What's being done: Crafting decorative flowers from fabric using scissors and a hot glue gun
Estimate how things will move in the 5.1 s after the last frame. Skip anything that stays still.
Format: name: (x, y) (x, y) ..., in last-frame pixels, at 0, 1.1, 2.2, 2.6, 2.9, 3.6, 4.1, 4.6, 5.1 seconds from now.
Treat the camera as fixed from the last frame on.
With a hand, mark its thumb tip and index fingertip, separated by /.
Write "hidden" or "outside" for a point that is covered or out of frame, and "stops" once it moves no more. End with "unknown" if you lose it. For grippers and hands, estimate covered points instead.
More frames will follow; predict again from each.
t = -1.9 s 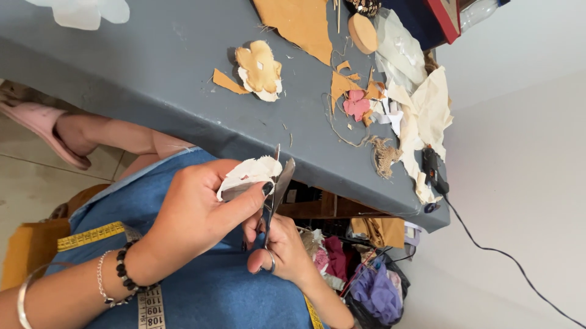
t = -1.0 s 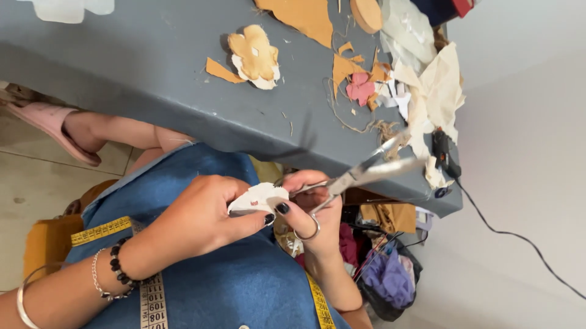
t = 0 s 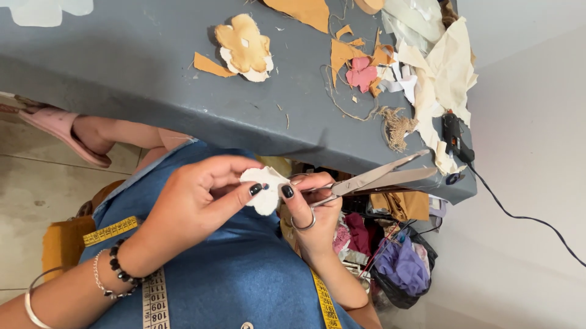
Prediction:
metal scissors: (342, 187) (331, 182) (320, 197) (335, 197) (341, 192) (335, 189) (284, 185) (276, 188) (275, 186)
white fabric flower cutout: (265, 189) (265, 199) (261, 218) (270, 207) (274, 204) (266, 193) (251, 158) (257, 150) (261, 154)
left hand: (253, 190)/(262, 169) (246, 182)/(250, 153) (249, 201)/(263, 174) (258, 199)/(268, 184) (260, 196)/(269, 186) (267, 197)/(264, 189) (253, 162)/(257, 145) (253, 157)/(252, 110) (258, 161)/(263, 108)
right hand: (288, 187)/(297, 189) (278, 194)/(287, 193) (269, 205)/(276, 198) (282, 199)/(296, 199) (289, 195)/(304, 191) (281, 191)/(302, 189) (280, 250)/(259, 218) (256, 257)/(262, 228) (254, 249)/(264, 224)

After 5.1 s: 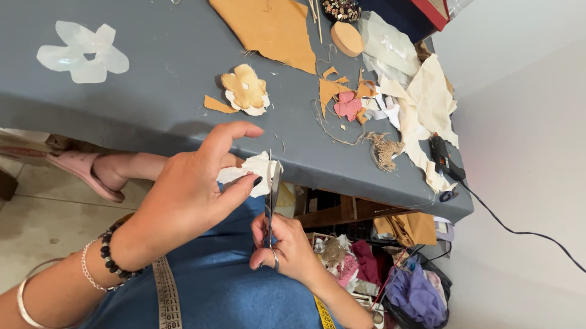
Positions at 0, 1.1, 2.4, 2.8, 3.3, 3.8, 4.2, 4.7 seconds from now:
metal scissors: (270, 205) (271, 207) (325, 205) (266, 215) (260, 218) (258, 216) (317, 196) (313, 163)
white fabric flower cutout: (254, 174) (253, 182) (249, 208) (242, 195) (243, 198) (239, 193) (250, 201) (226, 218)
left hand: (252, 180)/(255, 135) (246, 185)/(262, 143) (257, 209)/(259, 202) (252, 201)/(258, 196) (240, 201)/(211, 201) (238, 197)/(207, 192) (255, 202)/(260, 199) (203, 216)/(210, 204)
right hand: (251, 263)/(262, 242) (254, 267)/(260, 244) (280, 210)/(294, 207) (269, 282)/(256, 234) (264, 282)/(256, 245) (253, 273)/(255, 242) (267, 224)/(281, 202) (289, 209)/(292, 191)

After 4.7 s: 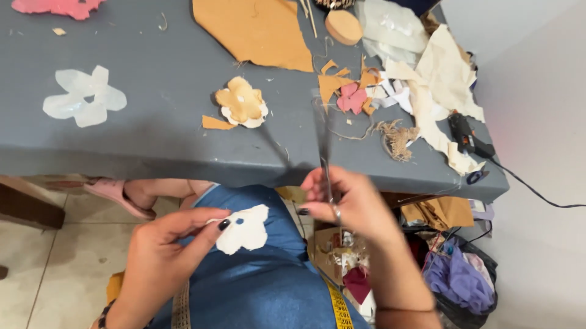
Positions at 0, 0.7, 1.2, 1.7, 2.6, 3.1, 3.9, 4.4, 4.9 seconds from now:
metal scissors: (324, 160) (315, 90) (309, 83) (309, 83) (309, 83) (309, 83) (309, 83) (309, 83) hidden
white fabric flower cutout: (242, 228) (233, 173) (250, 114) (256, 117) (232, 96) (291, 34) (296, 28) (284, 35) (253, 69)
stack of tan and cream fabric flowers: (242, 101) (242, 101) (242, 101) (242, 101) (226, 102) (297, 38) (288, 55) (281, 63) (254, 89)
left hand: (219, 228)/(225, 215) (206, 183)/(209, 161) (231, 114)/(236, 97) (233, 118)/(230, 87) (200, 135)/(196, 138) (219, 133)/(228, 129) (278, 52)/(276, 37) (273, 69)/(264, 48) (255, 91)/(253, 83)
right hand: (303, 211)/(304, 193) (325, 109)/(322, 95) (267, 112)/(265, 101) (278, 105)/(272, 93) (253, 127)/(230, 101) (319, 47)/(315, 21) (315, 56)/(300, 26) (303, 53)/(294, 22) (276, 87)/(281, 77)

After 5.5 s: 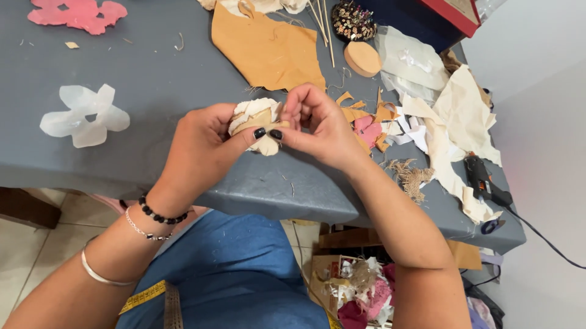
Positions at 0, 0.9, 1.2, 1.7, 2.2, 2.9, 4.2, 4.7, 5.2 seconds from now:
white fabric flower cutout: (255, 109) (257, 119) (259, 122) (264, 108) (276, 101) (275, 98) (282, 94) stops
stack of tan and cream fabric flowers: (257, 129) (259, 143) (259, 145) (266, 136) (270, 126) (273, 123) (276, 118) stops
left hand: (258, 129)/(254, 125) (254, 142)/(258, 123) (254, 142)/(256, 124) (249, 124)/(257, 119) (240, 113)/(235, 106) (263, 136)/(251, 123) (261, 133)/(258, 130) (250, 121)/(250, 111) (246, 110)/(222, 64)
right hand: (274, 133)/(286, 111) (273, 127)/(270, 115) (261, 138)/(264, 102) (281, 107)/(277, 110) (273, 114)/(274, 106) (280, 108)/(277, 104) (284, 106)/(284, 98) stops

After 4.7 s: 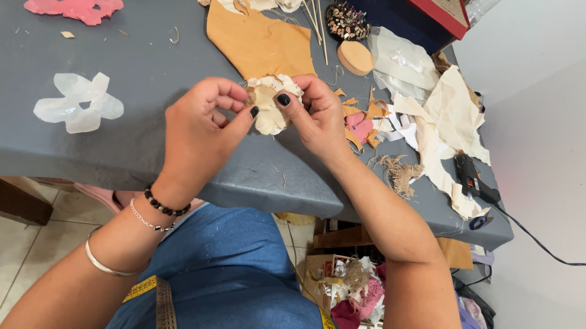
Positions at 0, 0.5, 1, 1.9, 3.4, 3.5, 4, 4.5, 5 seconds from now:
metal scissors: hidden hidden hidden hidden (326, 124) (325, 126) (368, 134) (298, 208) (308, 210)
white fabric flower cutout: (277, 84) (276, 84) (266, 96) (256, 106) (252, 152) (248, 160) (231, 158) (225, 145) (231, 153)
stack of tan and cream fabric flowers: (272, 107) (271, 109) (265, 121) (258, 131) (241, 178) (237, 187) (224, 183) (220, 173) (225, 178)
left hand: (244, 113)/(245, 102) (241, 100)/(218, 55) (256, 115)/(260, 102) (261, 120)/(260, 121) (251, 164)/(249, 158) (250, 171)/(246, 166) (234, 167)/(234, 160) (225, 156)/(234, 154) (228, 166)/(237, 153)
right hand: (281, 97)/(282, 91) (281, 98)/(281, 93) (288, 93)/(277, 110) (281, 103)/(276, 109) (348, 160)/(349, 138) (350, 161)/(348, 131) (359, 173)/(376, 131) (292, 266)/(314, 235) (305, 260)/(325, 238)

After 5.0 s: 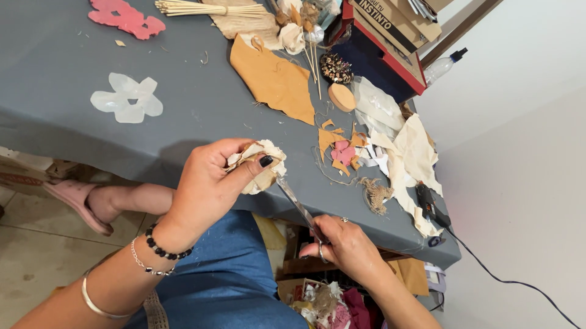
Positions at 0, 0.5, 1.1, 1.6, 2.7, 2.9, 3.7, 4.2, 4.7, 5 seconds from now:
metal scissors: (304, 214) (306, 218) (337, 165) (331, 157) (331, 157) (331, 157) (324, 155) (332, 156) (358, 186) (324, 211)
white fabric flower cutout: (266, 150) (268, 155) (260, 148) (276, 167) (290, 188) (290, 186) (281, 180) (269, 171) (263, 163) (265, 165)
stack of tan and cream fabric flowers: (257, 169) (259, 172) (256, 171) (271, 182) (282, 199) (283, 201) (275, 201) (265, 193) (261, 185) (261, 187)
left hand: (263, 159)/(268, 151) (264, 164)/(271, 157) (263, 156)/(268, 156) (287, 170)/(283, 169) (296, 193)/(294, 192) (290, 195)/(286, 186) (275, 190)/(279, 183) (264, 185)/(275, 179) (256, 179)/(271, 170) (260, 178)/(273, 172)
right hand: (301, 255)/(319, 237) (307, 266)/(319, 248) (351, 194)/(350, 174) (280, 193)/(296, 183) (294, 201)/(302, 199) (296, 203)/(300, 202) (343, 186)/(343, 168) (360, 181)/(349, 171) (340, 215)/(355, 191) (319, 249)/(337, 224)

